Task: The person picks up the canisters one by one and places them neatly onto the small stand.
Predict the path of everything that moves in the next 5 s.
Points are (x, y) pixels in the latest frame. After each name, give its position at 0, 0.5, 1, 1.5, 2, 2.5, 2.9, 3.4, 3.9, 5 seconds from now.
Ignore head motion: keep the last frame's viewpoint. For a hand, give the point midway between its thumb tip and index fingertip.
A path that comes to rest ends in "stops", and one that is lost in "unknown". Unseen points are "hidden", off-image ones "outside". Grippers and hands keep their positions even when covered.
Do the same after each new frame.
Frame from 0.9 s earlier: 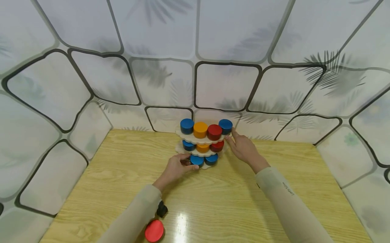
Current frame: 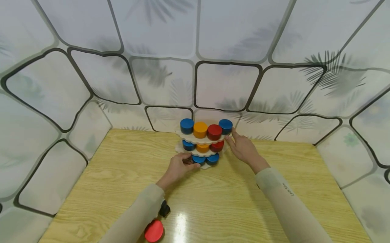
red round canister: (154, 232) (154, 232) (154, 232) (154, 232) (154, 232) (154, 232) (154, 232) (155, 227) (155, 222) (174, 167)
left hand: (197, 160) (197, 161) (186, 164) (169, 175) (152, 206) (155, 220) (156, 224) (157, 223) (157, 219) (177, 166)

